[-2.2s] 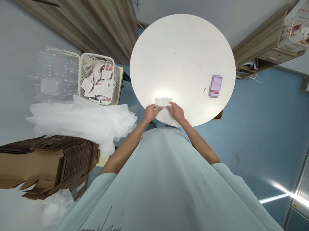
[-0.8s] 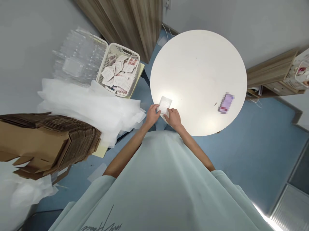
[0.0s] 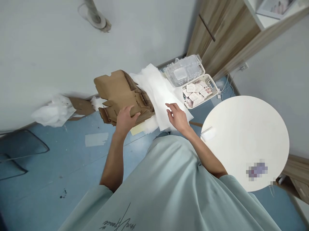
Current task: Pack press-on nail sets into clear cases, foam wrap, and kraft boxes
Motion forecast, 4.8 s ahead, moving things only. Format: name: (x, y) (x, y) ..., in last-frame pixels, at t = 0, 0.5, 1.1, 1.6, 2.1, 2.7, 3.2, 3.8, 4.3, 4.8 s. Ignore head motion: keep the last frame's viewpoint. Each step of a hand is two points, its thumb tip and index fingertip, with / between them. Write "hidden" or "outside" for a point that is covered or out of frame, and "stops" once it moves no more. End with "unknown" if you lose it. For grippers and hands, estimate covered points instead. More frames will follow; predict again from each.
kraft mailer box: (117, 93) (119, 97) (110, 93) (188, 91) (238, 147) (224, 150) (223, 148) (225, 151) (225, 150) (224, 148)
left hand: (139, 112)/(136, 106) (132, 114)/(135, 112) (111, 104)/(116, 99) (196, 110)/(203, 104) (235, 157)/(237, 160) (214, 161)/(216, 160) (208, 154)/(212, 152) unknown
right hand: (168, 110)/(165, 105) (146, 119)/(138, 116) (145, 122)/(141, 119) (232, 119)/(239, 102) (247, 163)/(253, 160) (237, 171)/(239, 167) (228, 156)/(240, 154) (216, 162)/(233, 157) (217, 161)/(233, 156) (216, 160)/(231, 153)

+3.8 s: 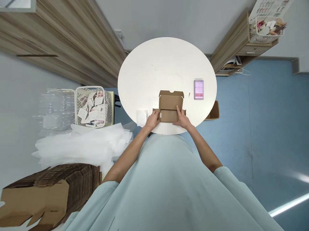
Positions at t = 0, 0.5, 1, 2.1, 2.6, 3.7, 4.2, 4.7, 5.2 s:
white foam-wrapped packet: (142, 117) (142, 117) (142, 117) (142, 117) (142, 116) (169, 114) (171, 113) stops
right hand: (173, 124)/(176, 105) (173, 123)/(175, 105) (172, 123)/(173, 105) (179, 114)/(179, 116) (179, 113)/(181, 115) (173, 113)/(173, 108) (173, 115)/(172, 113) (174, 115)/(173, 114) (178, 100)/(179, 96)

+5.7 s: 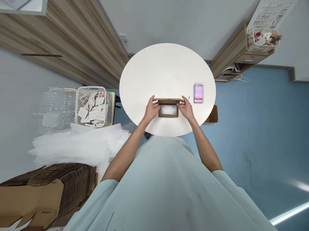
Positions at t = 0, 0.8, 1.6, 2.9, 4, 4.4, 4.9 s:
kraft mailer box: (168, 107) (169, 114) (168, 115) (166, 120) (147, 116) (147, 118) (177, 121)
left hand: (160, 106)/(155, 95) (159, 122)/(160, 114) (157, 123)/(160, 118) (156, 121)/(156, 116) (138, 123)/(138, 118) (137, 125)/(138, 122) (166, 125)/(166, 123)
right hand: (178, 104)/(181, 95) (178, 123)/(178, 116) (178, 123)/(175, 119) (177, 119)/(177, 115) (158, 119)/(155, 116) (157, 121)/(154, 121) (187, 129)/(187, 126)

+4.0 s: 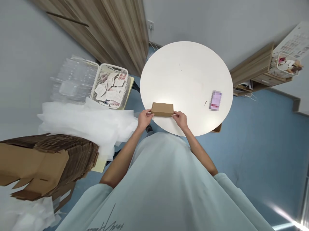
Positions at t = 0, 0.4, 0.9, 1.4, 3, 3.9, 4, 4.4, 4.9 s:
kraft mailer box: (163, 110) (161, 111) (190, 121) (229, 139) (207, 115) stops
left hand: (153, 114)/(153, 109) (151, 116)/(152, 114) (180, 123)/(180, 121) (220, 137)/(219, 136) (206, 117)/(204, 115) unknown
right hand: (173, 115)/(171, 111) (171, 117)/(168, 116) (200, 132)/(199, 129) (241, 149)/(237, 150) (209, 115)/(208, 114) (227, 118)/(224, 117) (234, 120)/(230, 119) (262, 130)/(255, 128) (251, 157)/(245, 153)

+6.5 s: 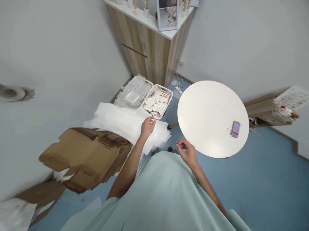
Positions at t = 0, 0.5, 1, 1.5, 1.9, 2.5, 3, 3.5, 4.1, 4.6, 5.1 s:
press-on nail set card: hidden (156, 108) (199, 123) (219, 132) (222, 132) (214, 126) (214, 125) (215, 126) (213, 128) stops
left hand: (154, 121)/(155, 117) (163, 107)/(160, 110) (200, 121)/(194, 122) (222, 129)/(215, 130) (229, 129)/(223, 124) (218, 125)/(211, 121) (215, 119)/(213, 119) (218, 125)/(212, 120) (214, 126)/(208, 123) (216, 128)/(211, 127) (213, 124)/(207, 127)
right hand: (177, 144)/(177, 146) (188, 139)/(187, 141) (206, 129)/(203, 131) (223, 135)/(219, 138) (225, 135)/(220, 141) (217, 132)/(214, 135) (219, 129)/(215, 133) (218, 131)/(215, 133) (219, 133)/(215, 136) (225, 130)/(219, 130) (222, 132)/(217, 133)

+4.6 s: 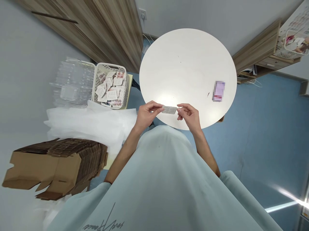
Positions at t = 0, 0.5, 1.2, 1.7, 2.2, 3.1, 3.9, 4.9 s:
press-on nail set card: (169, 110) (167, 110) (168, 106) (156, 107) (155, 106) hidden hidden (157, 107)
clear plastic hinged case: (69, 93) (69, 93) (69, 93) (69, 93) (69, 93) (66, 93) (153, 105) (197, 117)
left hand: (166, 108)/(163, 108) (162, 103)/(163, 106) (167, 107)/(163, 101) (149, 112)/(149, 108) (124, 108)/(126, 104) (76, 95)/(56, 86) (158, 115)/(153, 92) (202, 125)/(201, 112)
right hand: (178, 108)/(177, 108) (173, 112)/(173, 113) (166, 113)/(168, 98) (155, 112)/(153, 100) (153, 110)/(153, 99) (127, 104)/(128, 92) (154, 115)/(158, 96) (199, 124)/(198, 113)

